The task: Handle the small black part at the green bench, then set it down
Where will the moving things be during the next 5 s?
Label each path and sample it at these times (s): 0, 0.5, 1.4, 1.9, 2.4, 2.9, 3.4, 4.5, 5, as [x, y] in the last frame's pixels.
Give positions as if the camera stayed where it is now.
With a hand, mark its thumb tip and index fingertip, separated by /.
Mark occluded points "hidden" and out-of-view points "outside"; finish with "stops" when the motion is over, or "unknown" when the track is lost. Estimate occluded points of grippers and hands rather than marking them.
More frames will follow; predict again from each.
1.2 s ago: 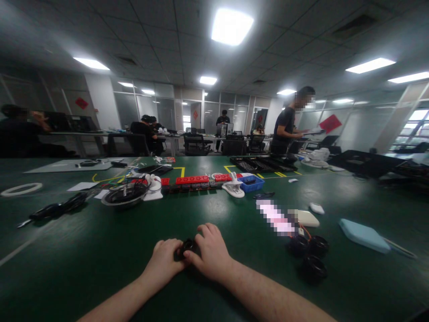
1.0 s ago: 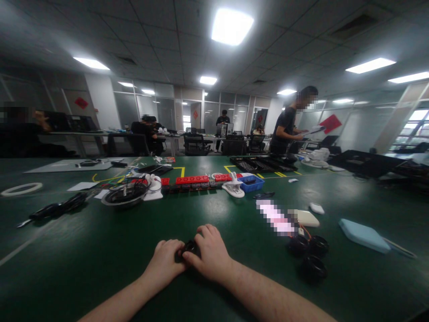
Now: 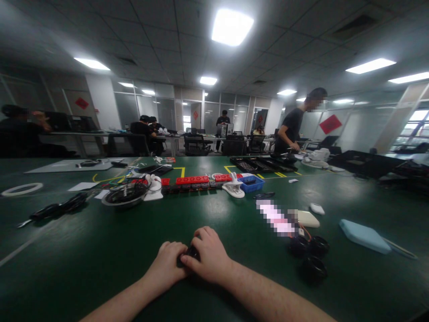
small round black part: [189, 255] [187, 257] [187, 255] [185, 256] [183, 252] [184, 247] [185, 247] [189, 255] [189, 260]
left hand: [191, 264]/[188, 263] [194, 270]/[192, 264] [189, 263]/[188, 261] [186, 263]/[187, 262] [180, 260]/[184, 259] [183, 255]/[181, 256] [186, 255]/[181, 257] [189, 264]/[186, 262] [191, 272]/[188, 264]
right hand: [183, 260]/[193, 251] [184, 262]/[188, 257] [187, 258]/[191, 253] [187, 261]/[188, 256] [184, 267]/[184, 262] [188, 259]/[188, 257] [187, 253]/[193, 253] [183, 260]/[192, 251] [181, 276]/[188, 258]

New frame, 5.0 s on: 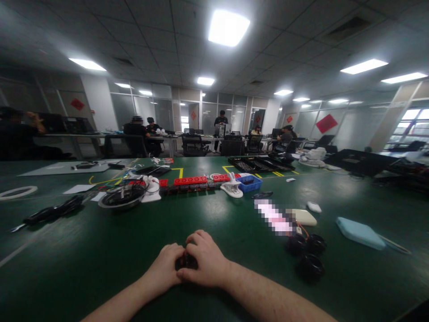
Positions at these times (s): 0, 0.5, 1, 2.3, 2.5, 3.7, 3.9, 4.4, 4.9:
small round black part: [187, 261] [187, 262] [188, 257] [182, 251] [183, 249] [185, 249] [186, 250] [188, 252] [186, 256]
left hand: [190, 273]/[187, 266] [190, 274]/[187, 267] [187, 266]/[185, 265] [179, 261]/[182, 258] [180, 259]/[180, 257] [185, 258]/[180, 259] [185, 258]/[180, 259] [187, 261]/[184, 260] [187, 265]/[184, 265]
right hand: [179, 278]/[186, 259] [186, 275]/[187, 259] [186, 269]/[187, 254] [181, 271]/[182, 263] [183, 266]/[185, 262] [184, 255]/[192, 247] [184, 255]/[193, 246] [182, 257]/[192, 247] [186, 258]/[190, 252]

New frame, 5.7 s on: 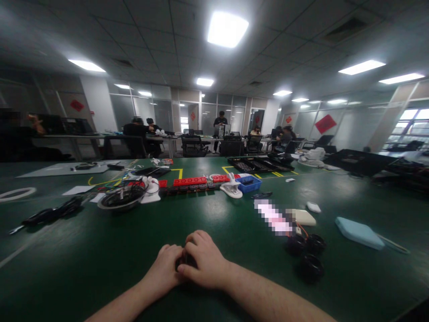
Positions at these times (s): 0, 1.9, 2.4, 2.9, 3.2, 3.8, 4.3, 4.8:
small round black part: [186, 260] [185, 255] [185, 252] [184, 249] [182, 250] [184, 251] [185, 254] [184, 257]
right hand: [179, 273]/[186, 259] [178, 265]/[186, 249] [175, 260]/[179, 254] [175, 268]/[185, 265] [185, 264]/[188, 257] [191, 255]/[190, 245] [185, 254]/[187, 244] [181, 261]/[184, 250]

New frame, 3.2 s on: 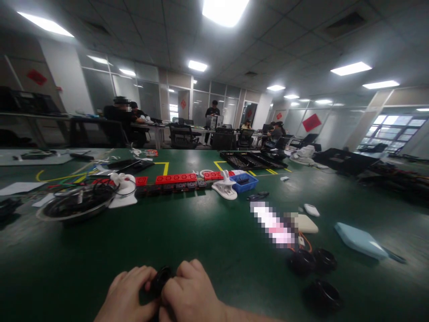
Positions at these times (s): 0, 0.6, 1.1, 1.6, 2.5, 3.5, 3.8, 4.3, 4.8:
small round black part: [160, 282] [163, 285] [164, 289] [162, 295] [156, 304] [153, 309] [151, 314] [158, 285] [159, 282]
left hand: [153, 294]/[154, 294] [158, 295]/[155, 296] [158, 299]/[158, 297] [154, 305]/[162, 297] [154, 308]/[160, 277] [159, 299]/[166, 283] [156, 295]/[163, 297] [151, 291]/[153, 298] [148, 296]/[150, 296]
right hand: [161, 310]/[167, 299] [172, 297]/[170, 278] [162, 296]/[166, 277] [155, 307]/[162, 286] outside/[151, 294] outside/[148, 302] outside/[149, 311] outside/[158, 317] [155, 319]/[159, 300]

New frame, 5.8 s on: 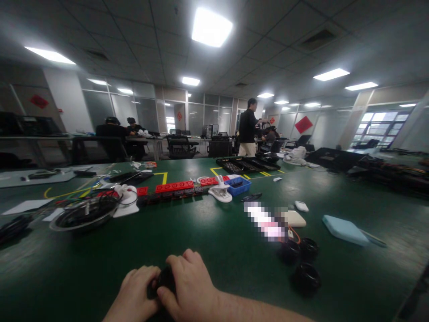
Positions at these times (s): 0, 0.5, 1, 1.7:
small round black part: [162, 282] [163, 285] [161, 290] [155, 309]
left hand: [156, 296]/[158, 292] [156, 296]/[161, 292] [157, 293]/[163, 284] [157, 294]/[162, 293]
right hand: [159, 293]/[167, 271] [159, 295]/[167, 280] [150, 311]/[161, 281] outside/[155, 296]

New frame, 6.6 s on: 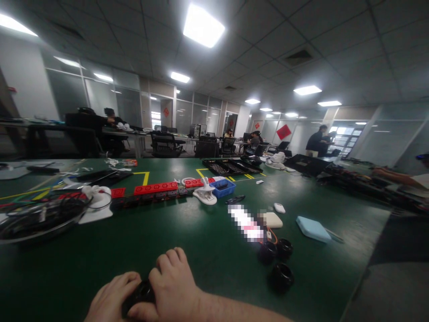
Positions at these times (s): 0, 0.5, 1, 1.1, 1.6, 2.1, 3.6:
small round black part: [139, 298] [142, 303] [139, 300] [136, 302] [135, 298] [136, 308] [139, 301]
left hand: [134, 308]/[143, 288] [140, 315]/[151, 289] unknown
right hand: outside/[153, 283] outside/[150, 288] [128, 317]/[146, 287] [130, 313]/[146, 286] [133, 312]/[143, 284] outside/[132, 305] outside/[150, 287]

